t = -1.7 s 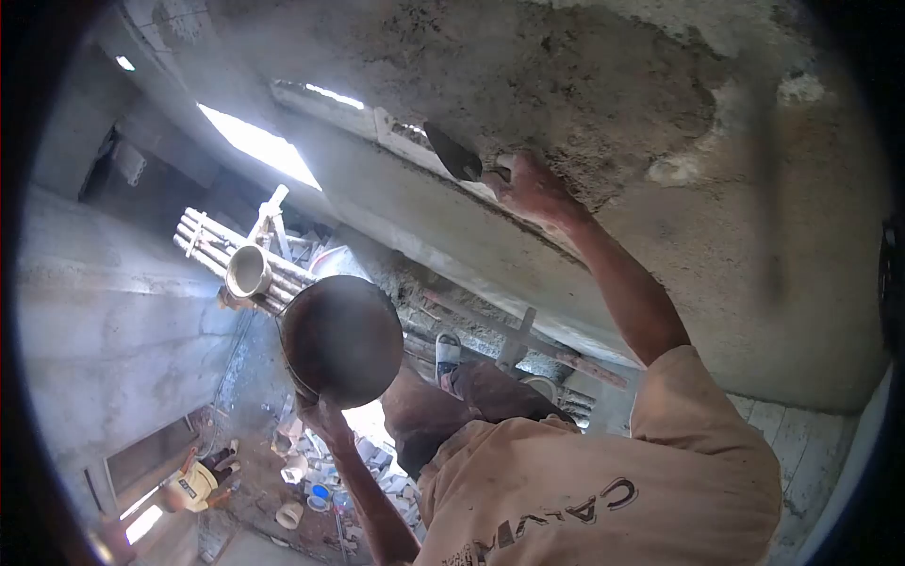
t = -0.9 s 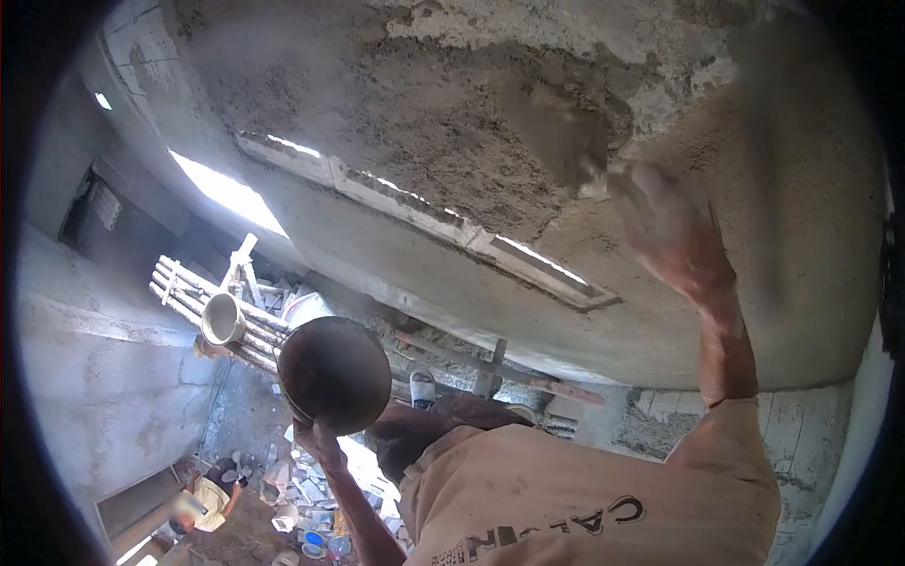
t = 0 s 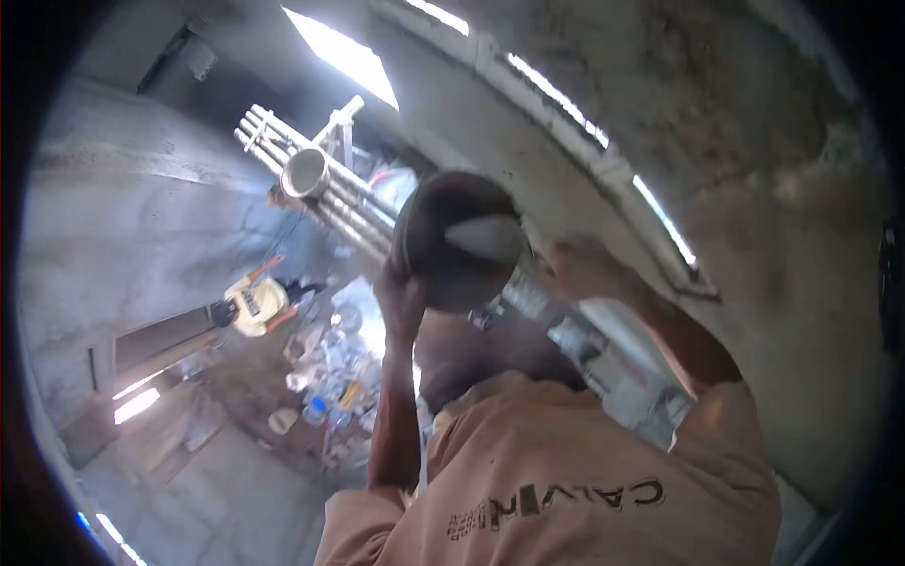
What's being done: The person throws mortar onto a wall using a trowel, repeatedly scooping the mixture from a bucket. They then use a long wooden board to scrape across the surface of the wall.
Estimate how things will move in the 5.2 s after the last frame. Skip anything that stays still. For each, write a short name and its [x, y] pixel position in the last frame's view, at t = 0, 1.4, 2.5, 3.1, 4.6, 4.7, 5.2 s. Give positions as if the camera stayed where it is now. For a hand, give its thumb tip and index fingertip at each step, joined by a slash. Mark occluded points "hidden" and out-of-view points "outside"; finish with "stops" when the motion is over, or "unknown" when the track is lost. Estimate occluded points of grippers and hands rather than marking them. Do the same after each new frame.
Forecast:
metal masonry trowel: [495, 241] [532, 208] [540, 231] [567, 226] [638, 106] [770, 34] [617, 324]
dark mortar-stained bucket: [458, 242] [515, 200] [557, 208] [564, 208] [423, 254] [416, 252] [480, 226]
left hand: [420, 273]/[415, 247] [470, 213]/[467, 189] [518, 238]/[514, 189] [535, 246]/[537, 194] [400, 303]/[392, 279] [390, 312]/[384, 294] [439, 256]/[430, 237]
right hand: [550, 270]/[547, 265] [535, 234]/[532, 223] [538, 267]/[538, 256] [572, 240]/[577, 241] [746, 137]/[722, 143] [828, 112]/[803, 97] [636, 367]/[637, 365]

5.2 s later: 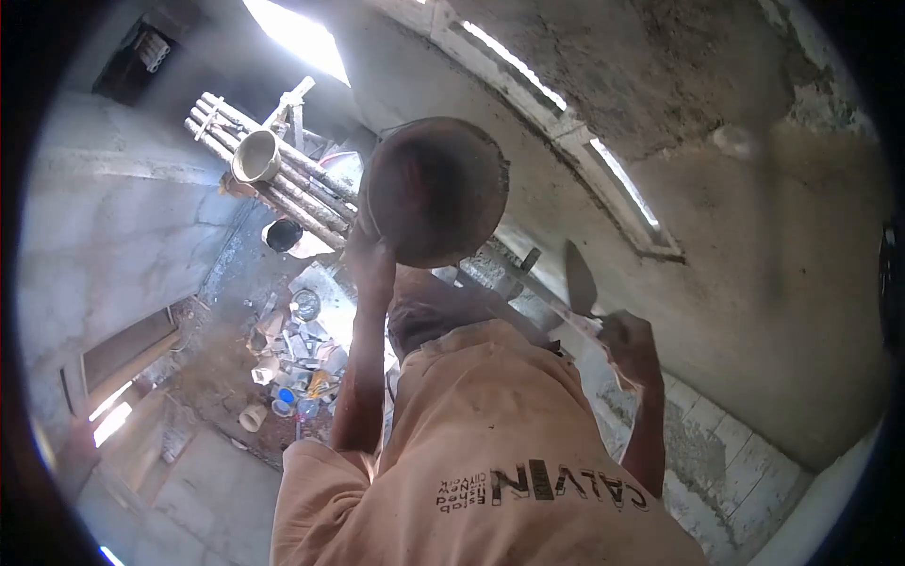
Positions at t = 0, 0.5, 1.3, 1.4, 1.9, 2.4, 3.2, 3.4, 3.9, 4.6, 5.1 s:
metal masonry trowel: [581, 287] [492, 196] [497, 187] [531, 177] [496, 215] [613, 203] [596, 188] [556, 264] [549, 259] [540, 259] [548, 330]
dark mortar-stained bucket: [434, 192] [481, 180] [501, 158] [499, 149] [509, 165] [360, 229] [347, 255] [339, 282] [377, 388] [197, 345] [259, 330]
left hand: [392, 225]/[383, 207] [444, 208]/[426, 173] [455, 195]/[436, 155] [457, 187]/[441, 146] [452, 211]/[442, 177] [337, 275]/[320, 257] [331, 300]/[319, 291] [337, 326]/[332, 322] [391, 409]/[390, 407] [236, 357]/[241, 353] [364, 352]/[366, 355]
right hand: [604, 330]/[605, 328] [504, 229]/[501, 216] [527, 228]/[529, 230] [560, 223]/[565, 223] [527, 246]/[526, 253] [659, 254]/[666, 240] [627, 221]/[625, 234] [570, 279]/[576, 292] [562, 269]/[569, 274] [552, 268]/[561, 274] [553, 338]/[562, 350]

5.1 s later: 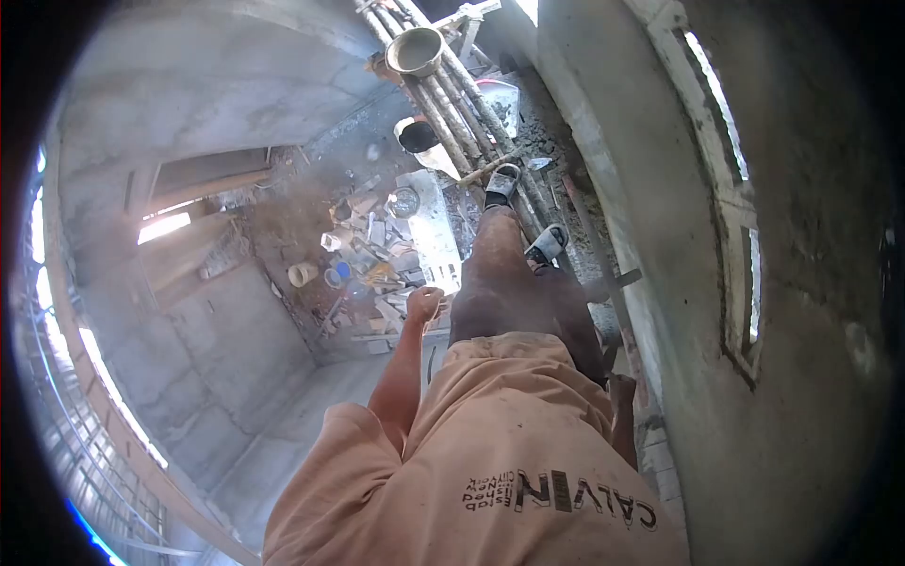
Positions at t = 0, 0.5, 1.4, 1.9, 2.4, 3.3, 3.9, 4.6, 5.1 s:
metal masonry trowel: [609, 361] [611, 340] [563, 353] [586, 344] [575, 258] [477, 212] [469, 211] [556, 211] [610, 282]
orange mortar bucket with wire handle: [583, 342] [583, 342] [583, 342] [592, 319] [593, 237] [504, 185] stops
left hand: [441, 289]/[442, 292] [420, 269]/[416, 267] [425, 263]/[418, 268] [427, 242]/[423, 246] [426, 330]/[428, 332] [450, 327]/[453, 332] [470, 350]/[475, 354] [458, 177]/[465, 171] [521, 154]/[525, 154]
right hand: [609, 371]/[609, 386] [606, 358]/[606, 358] [563, 365]/[562, 365] [589, 354]/[589, 354] [579, 259]/[584, 259] [494, 209]/[490, 206] [492, 207]/[492, 202] [570, 227]/[579, 220] [614, 300]/[620, 306]

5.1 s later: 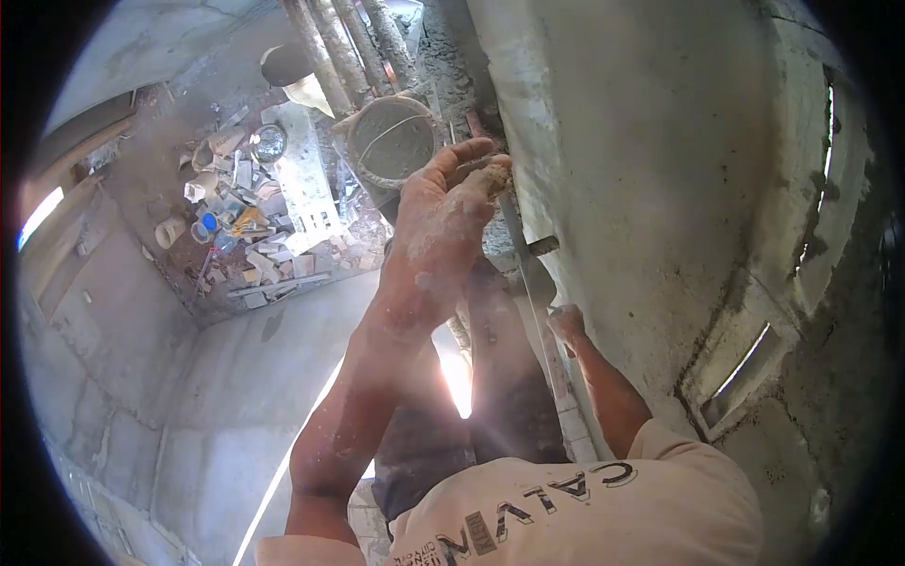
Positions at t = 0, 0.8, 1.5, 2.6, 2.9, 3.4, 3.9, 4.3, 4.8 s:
metal masonry trowel: [543, 287] [540, 300] [551, 303] [538, 322] [546, 272] [415, 130] [396, 148] [394, 155] [555, 308]
left hand: [496, 166]/[489, 149] [370, 339]/[357, 326] [359, 349]/[339, 333] [699, 374]/[706, 290] [526, 306]/[509, 263] [385, 312]/[360, 306] [374, 308]/[355, 303] [369, 310]/[352, 303] [369, 324]/[356, 313]
right hand: [548, 313]/[553, 318] [541, 333]/[538, 328] [550, 334]/[547, 336] [556, 328]/[556, 330] [541, 297]/[552, 291] [438, 156]/[445, 152] [405, 172]/[413, 169] [414, 189]/[424, 186] [580, 338]/[588, 312]

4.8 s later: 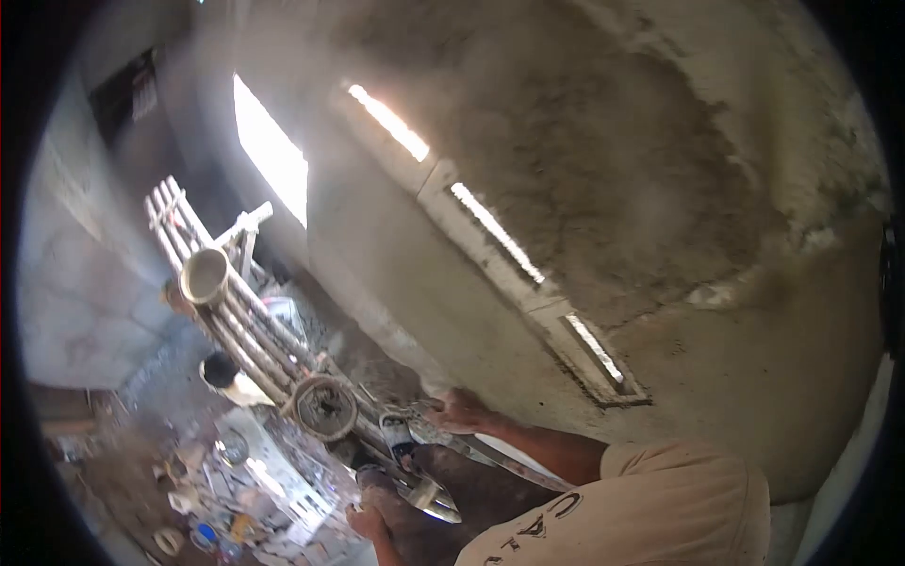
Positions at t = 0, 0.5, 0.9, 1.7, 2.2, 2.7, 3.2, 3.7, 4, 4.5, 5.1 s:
metal masonry trowel: [410, 409] [575, 287] [789, 104] [361, 418] [324, 410] [363, 386] outside [722, 317] [386, 410] [329, 405] [332, 414]
left hand: [360, 504]/[349, 505] [326, 466]/[324, 465] [317, 496]/[320, 496] [365, 490]/[353, 498] [365, 494]/[355, 501] [365, 497]/[356, 497] [292, 465]/[293, 465] [337, 541]/[335, 541] [358, 503]/[349, 503] [357, 490]/[351, 500] [361, 489]/[355, 498]
right hand: [428, 412]/[433, 403] [649, 351]/[639, 328] [813, 167]/[794, 181] [370, 427]/[376, 427] [343, 429]/[346, 429] [383, 410]/[395, 405] [760, 171]/[695, 165] [722, 318]/[710, 308] [414, 416]/[419, 410] [346, 418]/[346, 413] [348, 430]/[353, 427]

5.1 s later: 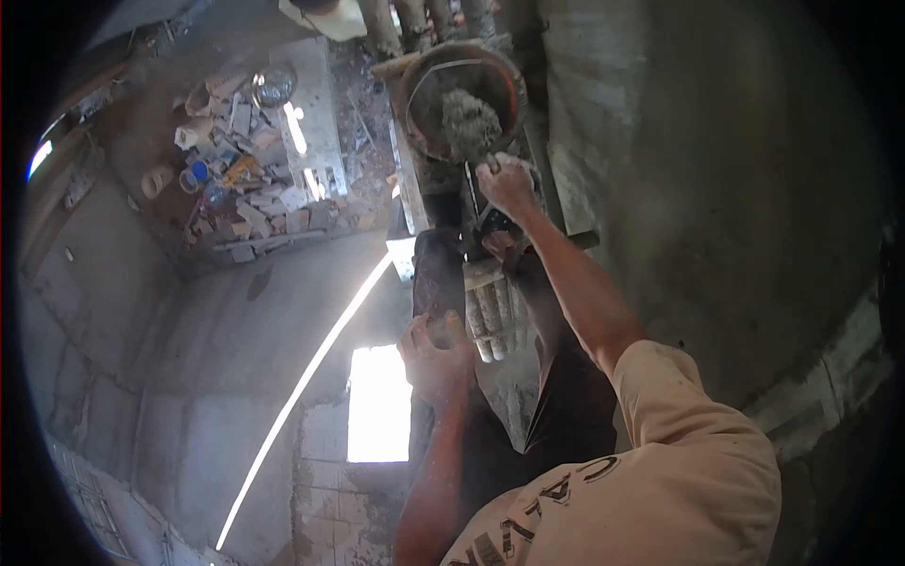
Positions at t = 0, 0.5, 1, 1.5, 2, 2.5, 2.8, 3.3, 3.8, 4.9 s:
metal masonry trowel: [474, 130] [851, 327] hidden [774, 512] [518, 156] [492, 115] [460, 114] [825, 292] hidden hidden
left hand: [450, 321]/[425, 321] [438, 341]/[427, 328] outside/[460, 525] [367, 376]/[367, 372] [461, 331]/[422, 321] [443, 315]/[416, 316] [443, 314]/[416, 316] [437, 318]/[420, 303] [320, 377]/[342, 346] [426, 379]/[437, 355]
right hand: [481, 175]/[492, 174] [809, 406]/[818, 365] unknown

